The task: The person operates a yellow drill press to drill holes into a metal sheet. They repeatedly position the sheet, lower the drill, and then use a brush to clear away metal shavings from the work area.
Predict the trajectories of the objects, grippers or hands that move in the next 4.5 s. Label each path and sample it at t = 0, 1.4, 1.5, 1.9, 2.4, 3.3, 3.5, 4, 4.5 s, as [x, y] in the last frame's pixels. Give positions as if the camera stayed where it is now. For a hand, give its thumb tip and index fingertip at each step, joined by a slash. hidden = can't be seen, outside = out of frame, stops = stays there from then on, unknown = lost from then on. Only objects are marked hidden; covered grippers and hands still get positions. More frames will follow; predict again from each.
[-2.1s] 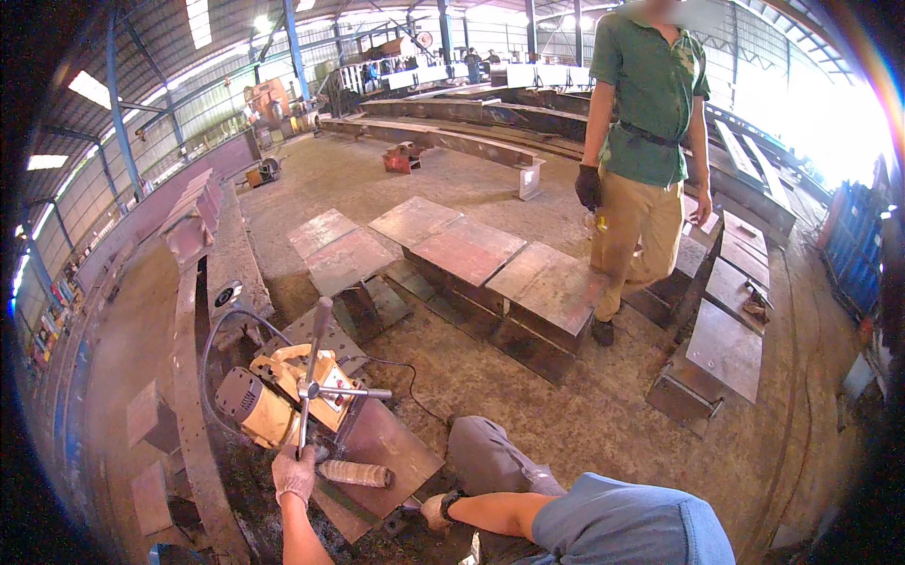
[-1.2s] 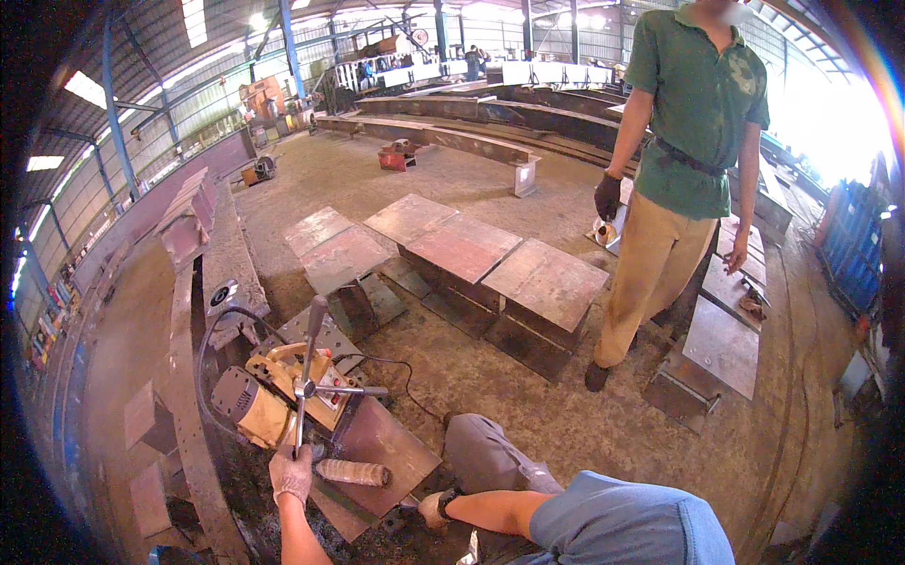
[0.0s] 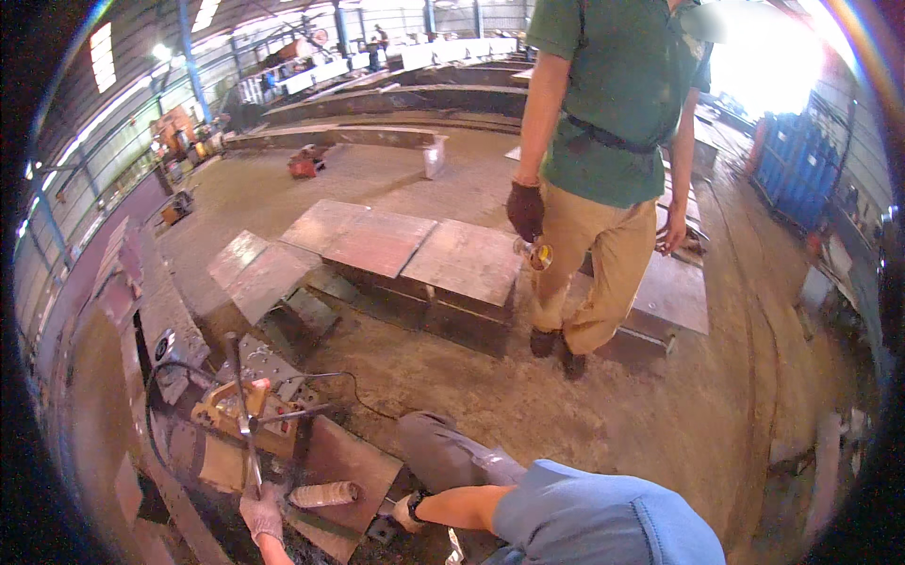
left hand: [264, 483]/[264, 486] [276, 470]/[270, 475] [270, 483]/[264, 488] [271, 477]/[266, 484] stops
right hand: [415, 526]/[412, 520] [381, 516]/[383, 506] [329, 505]/[326, 491] [228, 375]/[231, 361] [235, 372]/[240, 362] [234, 372]/[241, 364] [232, 370]/[238, 362] [232, 373]/[240, 364] [232, 379]/[238, 366]

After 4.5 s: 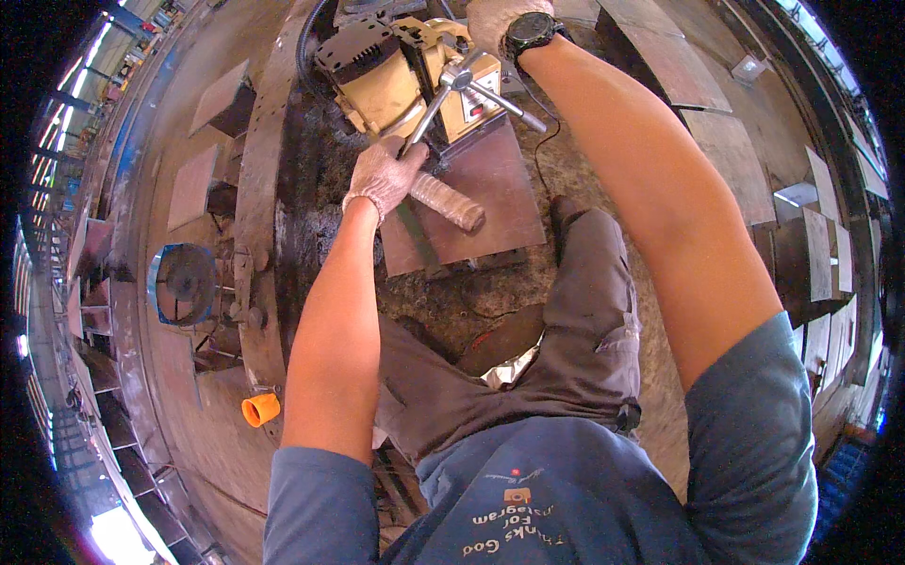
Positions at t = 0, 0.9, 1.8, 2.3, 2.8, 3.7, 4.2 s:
three-spoke feed handle of the yellow drill press: [455, 78] [457, 81] [445, 85] [449, 86] [424, 69] [443, 88] [425, 91]
flat green strip: [417, 236] [417, 236] [413, 224] [406, 223] [359, 198] [387, 179] [378, 188]
left hand: [424, 146]/[404, 156] [403, 283]/[408, 290] [420, 257]/[405, 262] [426, 254]/[409, 255] [380, 226]/[382, 225] [398, 204]/[396, 203] [390, 209]/[387, 210]
right hand: [479, 24]/[495, 20] [502, 97]/[507, 88] [468, 121]/[491, 102] [466, 134]/[470, 136] [406, 82]/[393, 83] [466, 16]/[436, 33] [445, 23]/[417, 39]

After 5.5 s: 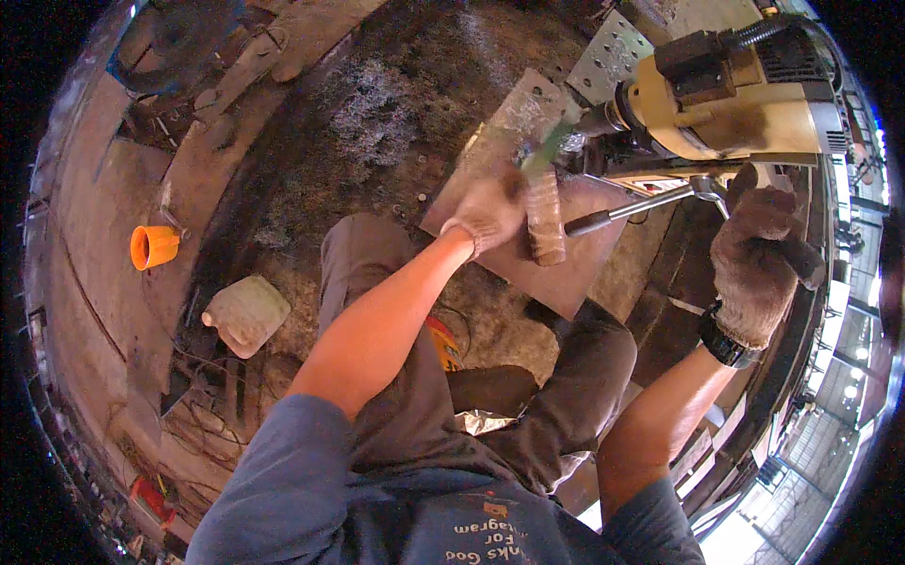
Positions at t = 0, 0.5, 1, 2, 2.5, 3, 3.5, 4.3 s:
flat green strip: [547, 147] [461, 96] [474, 96] [540, 159] [497, 93] [524, 151] [527, 161] [457, 126]
left hand: [526, 183]/[515, 178] [504, 155]/[498, 152] [501, 159]/[492, 147] [515, 166]/[503, 169] [525, 171]/[515, 170] [509, 174]/[499, 174] [504, 177]/[492, 174] [466, 159]/[457, 163]
right hand: [786, 213]/[776, 191] [786, 206]/[773, 178] [783, 205]/[778, 183] [774, 193]/[780, 199] [777, 199]/[782, 206] [777, 204]/[770, 181] [777, 201]/[771, 186] [759, 190]/[738, 158]

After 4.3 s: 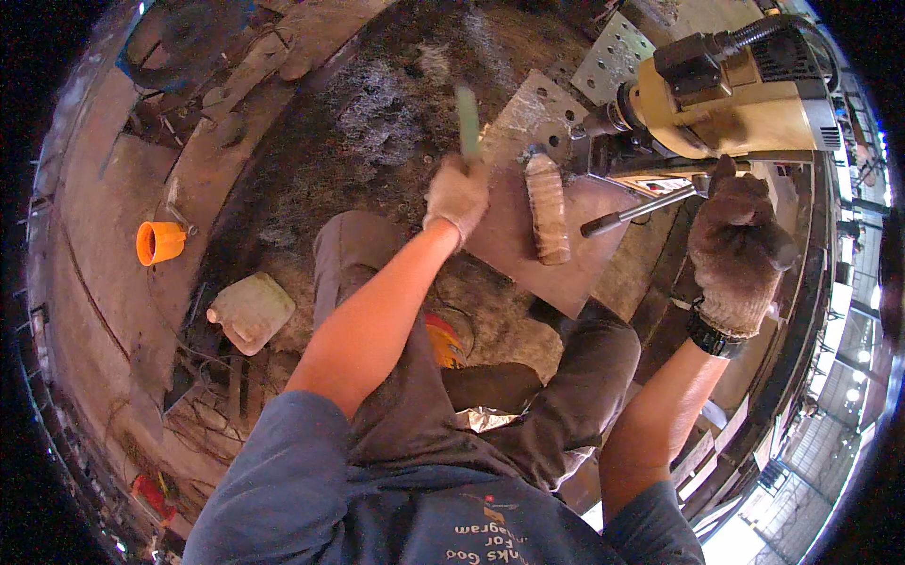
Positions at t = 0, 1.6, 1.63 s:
flat green strip: [468, 127] [512, 190] [512, 190]
left hand: [477, 159]/[468, 163] [213, 211]/[206, 227] [215, 212]/[208, 226]
right hand: [761, 193]/[741, 163] [641, 198]/[638, 206] [641, 197]/[636, 205]

